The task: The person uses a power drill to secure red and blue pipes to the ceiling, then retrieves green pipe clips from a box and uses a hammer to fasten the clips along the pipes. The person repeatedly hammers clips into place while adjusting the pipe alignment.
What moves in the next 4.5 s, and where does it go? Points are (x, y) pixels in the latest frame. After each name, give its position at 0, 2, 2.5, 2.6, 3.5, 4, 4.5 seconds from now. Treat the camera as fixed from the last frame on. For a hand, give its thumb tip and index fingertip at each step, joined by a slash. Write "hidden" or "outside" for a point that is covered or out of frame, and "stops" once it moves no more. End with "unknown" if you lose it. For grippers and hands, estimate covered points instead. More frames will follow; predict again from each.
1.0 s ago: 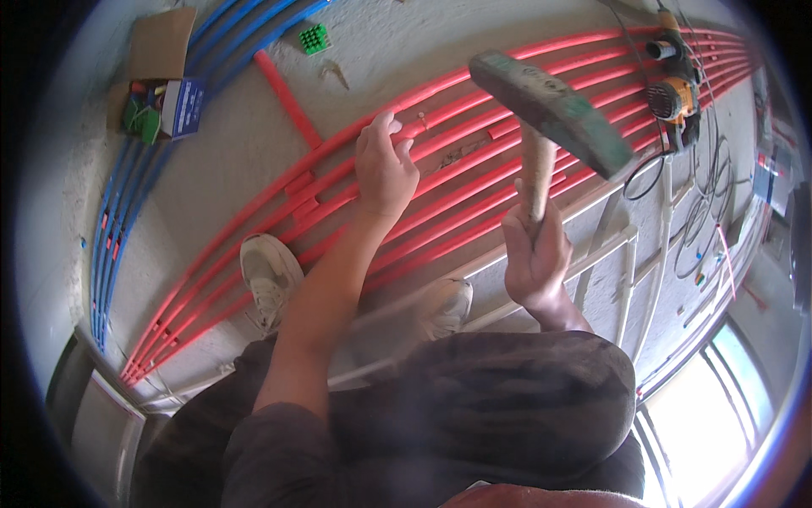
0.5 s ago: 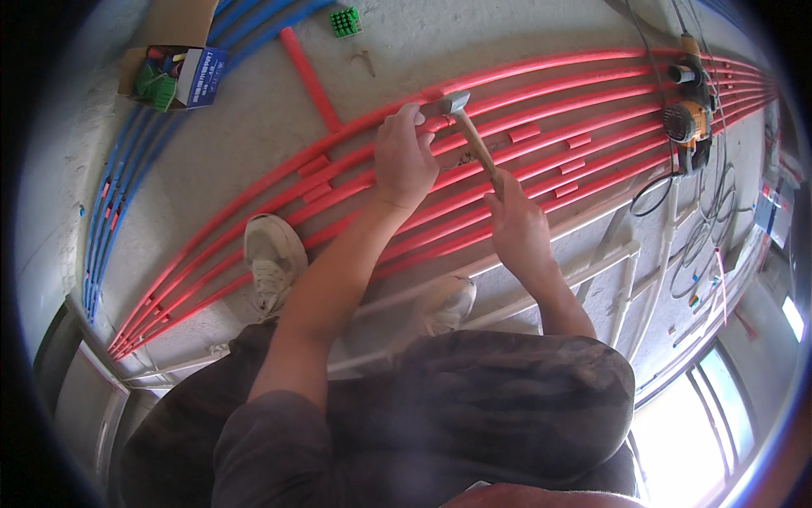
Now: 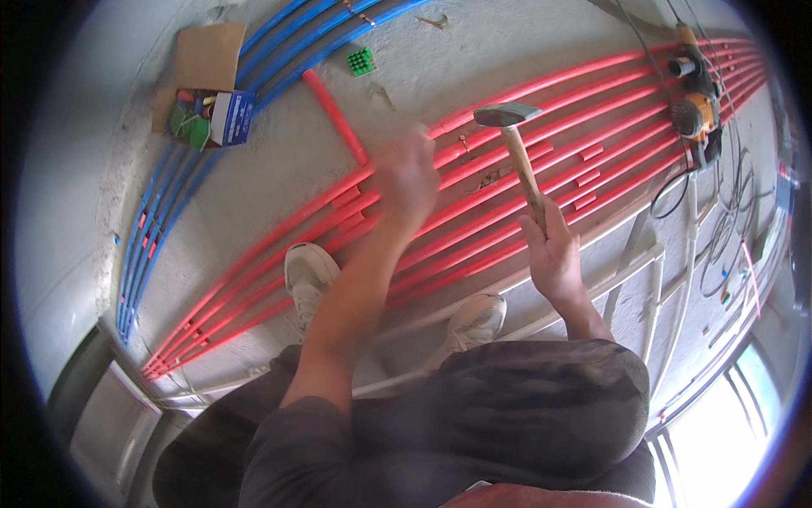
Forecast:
hammer with wooden handle: (518, 155) (531, 194) (521, 203) (504, 194) (517, 181) (550, 195) (511, 189)
left hand: (422, 151)/(421, 136) (478, 176)/(464, 161) (480, 171)/(462, 154) (481, 171)/(462, 155) (460, 187)/(459, 178) stops
right hand: (524, 217)/(533, 192) (530, 251)/(539, 224) (528, 246)/(535, 218) (526, 242)/(532, 214) (526, 234)/(534, 209) (526, 243)/(535, 226) (518, 237)/(528, 220)

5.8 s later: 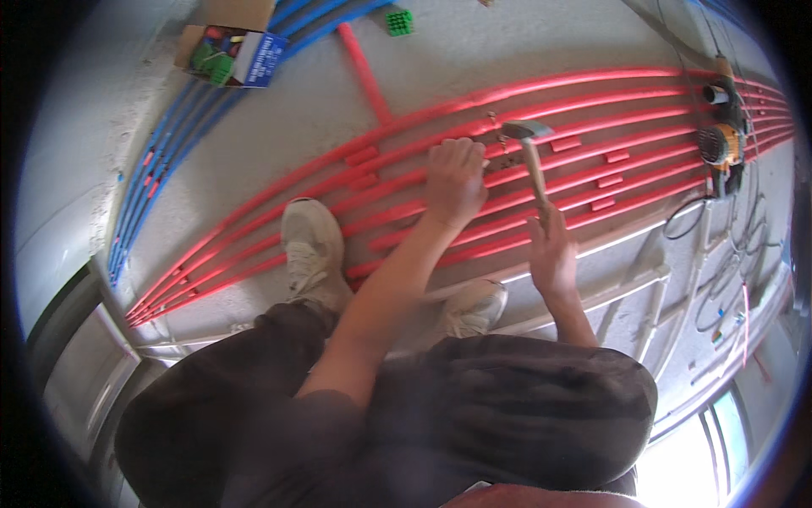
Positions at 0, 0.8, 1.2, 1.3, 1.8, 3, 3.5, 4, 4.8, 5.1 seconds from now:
hammer with wooden handle: (533, 165) (574, 202) (560, 203) (558, 213) (547, 220) (545, 206) (547, 210) (540, 202) (556, 201) (554, 212)
nail with copper wire tie: hidden (489, 2) outside (486, 10) (504, 170) (515, 165) stops
left hand: (485, 166)/(484, 153) (224, 30)/(223, 27) (474, 5)/outside (476, 8)/(480, 5) (494, 153)/(502, 156) (517, 178)/(507, 133) (519, 175)/(495, 127) (456, 197)/(454, 181) (408, 214)/(419, 192) (421, 208)/(423, 193)
right hand: (532, 222)/(541, 206) (552, 246)/(556, 236) (539, 251)/(547, 239) (537, 257)/(547, 247) (530, 268)/(538, 260) (535, 259)/(549, 244) (535, 257)/(549, 235) (538, 251)/(551, 235) (542, 252)/(552, 238) (538, 259)/(551, 243)

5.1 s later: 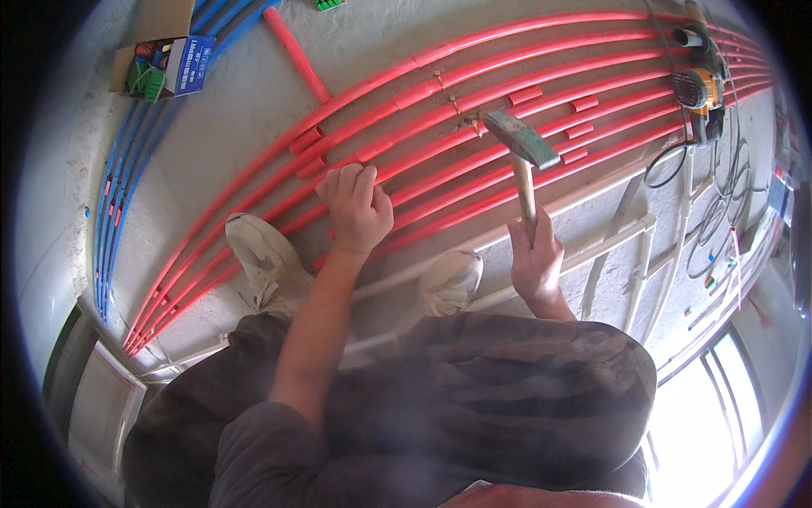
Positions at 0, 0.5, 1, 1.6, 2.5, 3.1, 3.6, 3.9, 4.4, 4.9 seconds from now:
hammer with wooden handle: (523, 171) (522, 175) (514, 196) (502, 153) (523, 161) (512, 160) (519, 156) (545, 163) (590, 104) (563, 102)
left hand: (379, 186)/(378, 170) (426, 166)/(417, 149) (443, 157)/(442, 138) (446, 156)/(444, 139) (445, 155)/(443, 140) (446, 157)/(444, 141) (444, 156)/(442, 140) (445, 158)/(444, 147) (331, 164)/(326, 156) (157, 263)/(150, 259)
right hand: (512, 224)/(524, 204) (517, 226)/(530, 206) (506, 243)/(517, 223) (509, 214)/(521, 192) (509, 216)/(520, 203) (507, 212)/(518, 197) (505, 214)/(515, 197) (524, 208)/(536, 194) (564, 153)/(579, 135) (573, 151)/(591, 132)

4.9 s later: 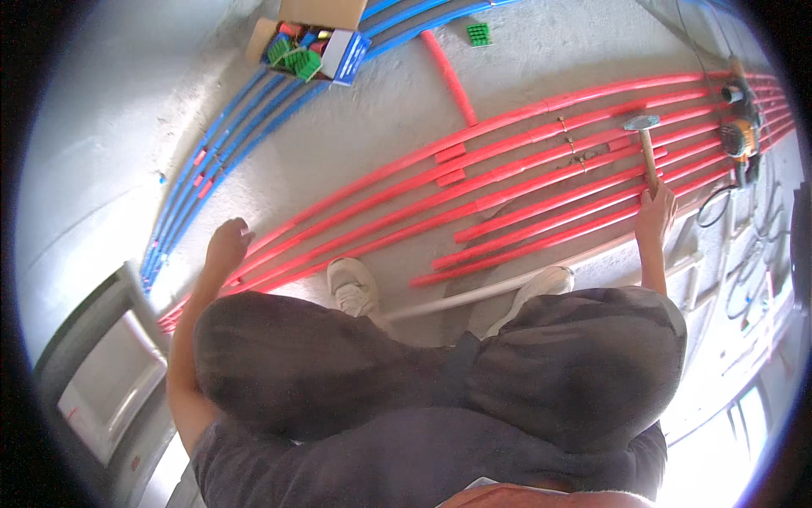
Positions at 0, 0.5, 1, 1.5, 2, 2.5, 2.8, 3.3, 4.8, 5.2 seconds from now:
hammer with wooden handle: (647, 151) (640, 174) stops
short red pipe offcut: (450, 77) (450, 77) (450, 77) (450, 77) (450, 77) (480, 67) (344, 136) (233, 208) (243, 208) (243, 208)
left hand: (252, 236)/(244, 230) (299, 278)/(287, 269) (301, 278)/(288, 272) (252, 266)/(230, 264) (248, 261)/(235, 263) (244, 262)/(233, 266) (246, 252)/(235, 252) (253, 228)/(251, 225) (260, 277)/(244, 279) (256, 295)/(245, 300)
right hand: (646, 192)/(660, 177) (572, 191)/(579, 158) (537, 204)/(518, 170) (521, 207)/(508, 176) (525, 128)/(527, 103) (485, 79)/(501, 66) (354, 176)/(357, 146) (289, 252)/(284, 236) (333, 223)/(310, 201) (341, 229)/(320, 213)

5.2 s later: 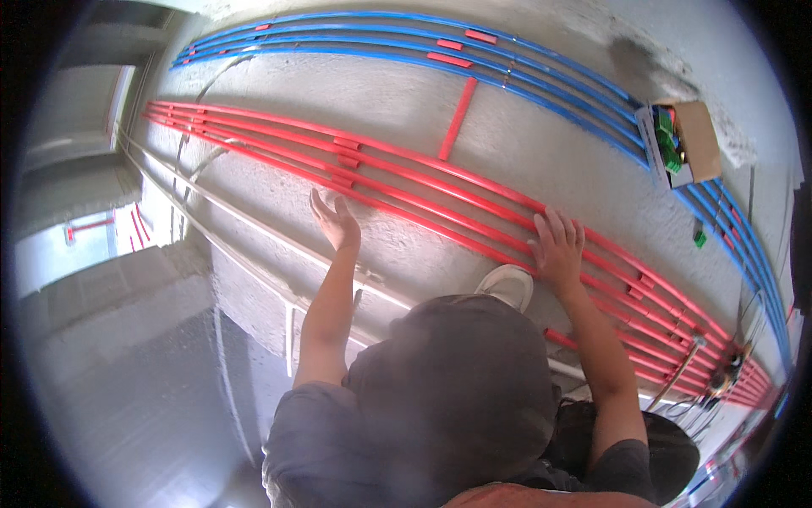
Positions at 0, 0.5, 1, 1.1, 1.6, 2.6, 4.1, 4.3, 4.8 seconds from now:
left hand: (339, 196)/(315, 187) (334, 186)/(321, 177) (336, 159)/(326, 143) (329, 151)/(318, 140) (326, 149)/(315, 142) (373, 203)/(360, 194) stops
right hand: (533, 242)/(540, 216) (533, 237)/(534, 216) (529, 232)/(528, 213) (529, 231)/(528, 213) (531, 233)/(529, 213) (509, 241)/(518, 209) (499, 243)/(502, 226) (495, 244)/(499, 229) (489, 255)/(493, 241)

